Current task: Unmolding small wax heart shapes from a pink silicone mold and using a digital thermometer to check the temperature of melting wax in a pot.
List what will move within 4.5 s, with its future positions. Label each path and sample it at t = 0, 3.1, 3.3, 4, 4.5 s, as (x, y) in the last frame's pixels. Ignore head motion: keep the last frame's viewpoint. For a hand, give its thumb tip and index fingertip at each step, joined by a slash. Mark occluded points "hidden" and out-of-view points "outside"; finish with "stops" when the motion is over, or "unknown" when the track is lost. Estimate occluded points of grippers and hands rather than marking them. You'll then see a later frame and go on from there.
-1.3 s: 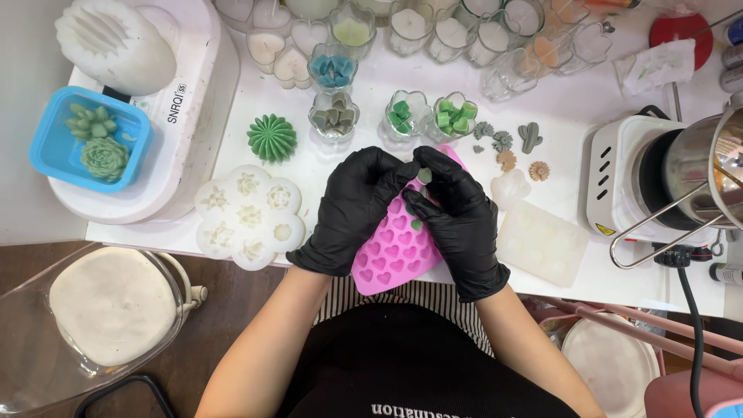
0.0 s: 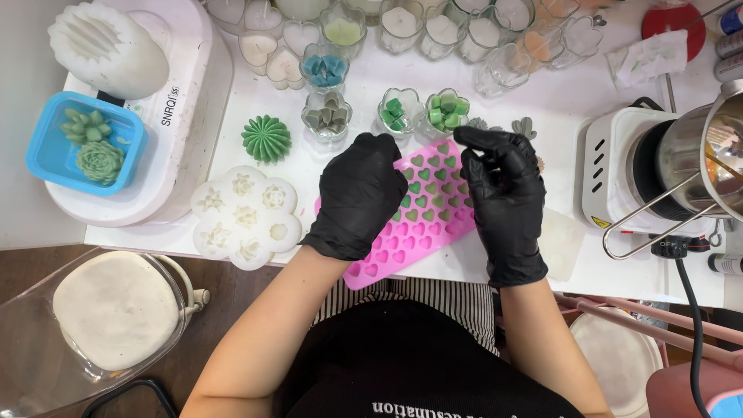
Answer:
pink silicone heart mold: (409, 216) (471, 185) (434, 186) stops
digital probe thermometer: hidden outside outside (708, 148) (697, 93)
left hand: (396, 175)/(393, 158) (550, 202)/(576, 175) outside (721, 150)/(728, 109) (691, 92)/(706, 54)
right hand: (466, 160)/(466, 135) outside outside (738, 204)/outside (740, 148)/outside

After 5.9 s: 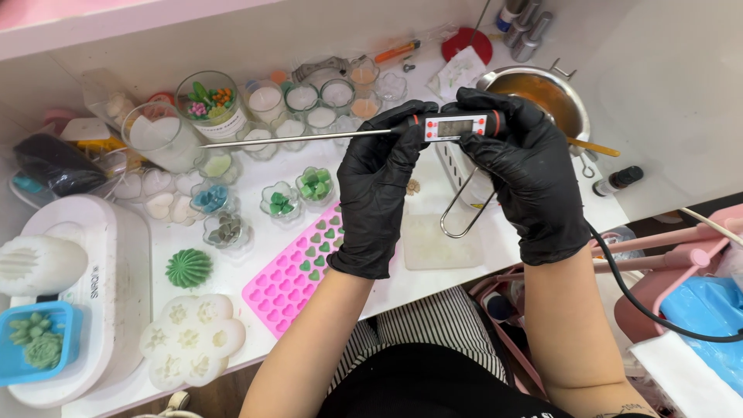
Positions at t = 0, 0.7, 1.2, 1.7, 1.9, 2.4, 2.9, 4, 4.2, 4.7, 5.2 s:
digital probe thermometer: (430, 128) outside (718, 32) (708, 50) (709, 52) (709, 54) stops
steel melting pot with wire handle: (534, 107) (533, 125) (532, 119) (527, 130) stops
left hand: (414, 137)/(413, 109) (494, 219)/(482, 191) (486, 218)/(481, 189) (482, 226)/(475, 189) (482, 227)/(476, 189) (484, 227)/(478, 188) stops
right hand: (471, 140)/(475, 97) outside outside outside outside outside outside outside outside stops

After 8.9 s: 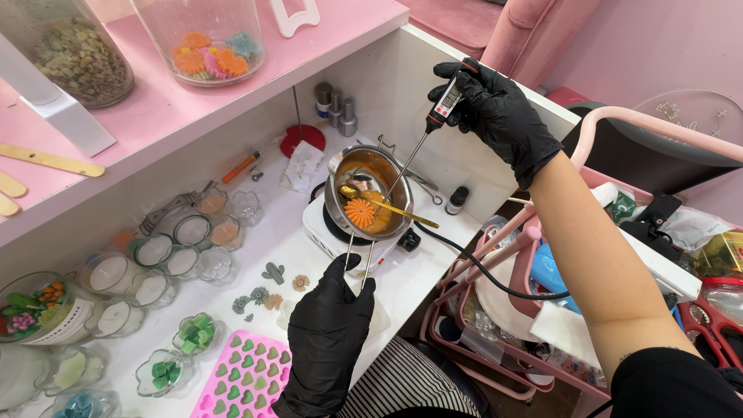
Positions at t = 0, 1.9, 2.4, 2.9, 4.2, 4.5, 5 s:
digital probe thermometer: (439, 115) hidden hidden (546, 175) (471, 204) (459, 219) (437, 231)
steel melting pot with wire handle: (369, 193) (392, 193) stops
white paper tissue: (303, 166) (303, 166) (320, 153) (300, 160) (281, 185) (285, 203) (293, 233)
left hand: (370, 286)/(355, 255) (299, 226)/(295, 210) (312, 163)/(313, 162) (292, 182)/(289, 171) (283, 216)/(269, 192) (288, 216)/(268, 189) (235, 391)/(225, 361)

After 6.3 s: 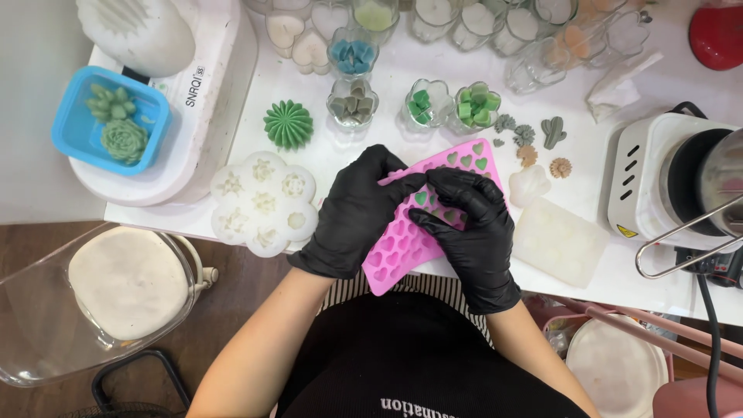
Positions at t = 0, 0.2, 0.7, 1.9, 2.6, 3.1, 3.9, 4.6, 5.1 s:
green wax heart: (420, 197) (432, 204) (449, 198) hidden hidden hidden hidden hidden hidden
green wax heart: hidden hidden hidden hidden hidden hidden hidden (450, 181) (481, 183)
left hand: (419, 181)/(398, 174) (420, 183)/(410, 178) (420, 173)/(415, 172) (433, 206)/(408, 180) (439, 187)/(434, 179) (427, 186)/(422, 176) (412, 181)/(398, 162) (432, 179)/(426, 168) (449, 180)/(448, 172)
right hand: (414, 213)/(432, 177) (415, 217)/(436, 174) (431, 209)/(442, 178) (472, 189)/(477, 158) (444, 220)/(457, 172) (456, 194)/(459, 169) (444, 209)/(434, 191) (435, 203)/(460, 157) (468, 195)/(472, 159)

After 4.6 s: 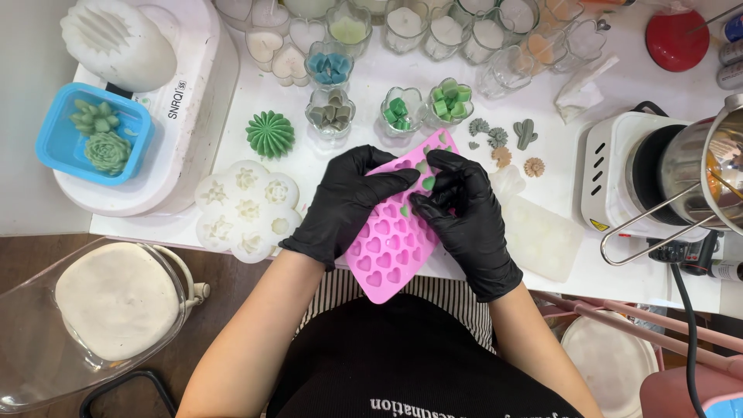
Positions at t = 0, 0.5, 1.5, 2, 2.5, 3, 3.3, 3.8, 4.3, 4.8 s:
green wax heart: (428, 182) (457, 183) hidden hidden hidden hidden hidden hidden hidden hidden
green wax heart: hidden hidden hidden hidden (442, 169) (462, 140) hidden hidden hidden hidden
green wax heart: hidden hidden hidden hidden hidden hidden hidden hidden (426, 161) (444, 164)
left hand: (409, 180)/(404, 171) (425, 180)/(425, 173) (391, 159)/(386, 150) (396, 162)/(393, 153) (405, 169)/(410, 160) (394, 172)/(398, 164) (386, 170)/(378, 164) (381, 159)/(375, 156) (383, 164)/(378, 169) (381, 168)/(392, 164)
right hand: (415, 204)/(436, 159) (445, 195)/(448, 161) (434, 198)/(414, 176) (423, 186)/(435, 148) (428, 186)/(437, 139) (453, 149)/(458, 132) (438, 146)/(431, 125) (415, 194)/(400, 168) (419, 178)/(436, 142) (424, 182)/(443, 140)

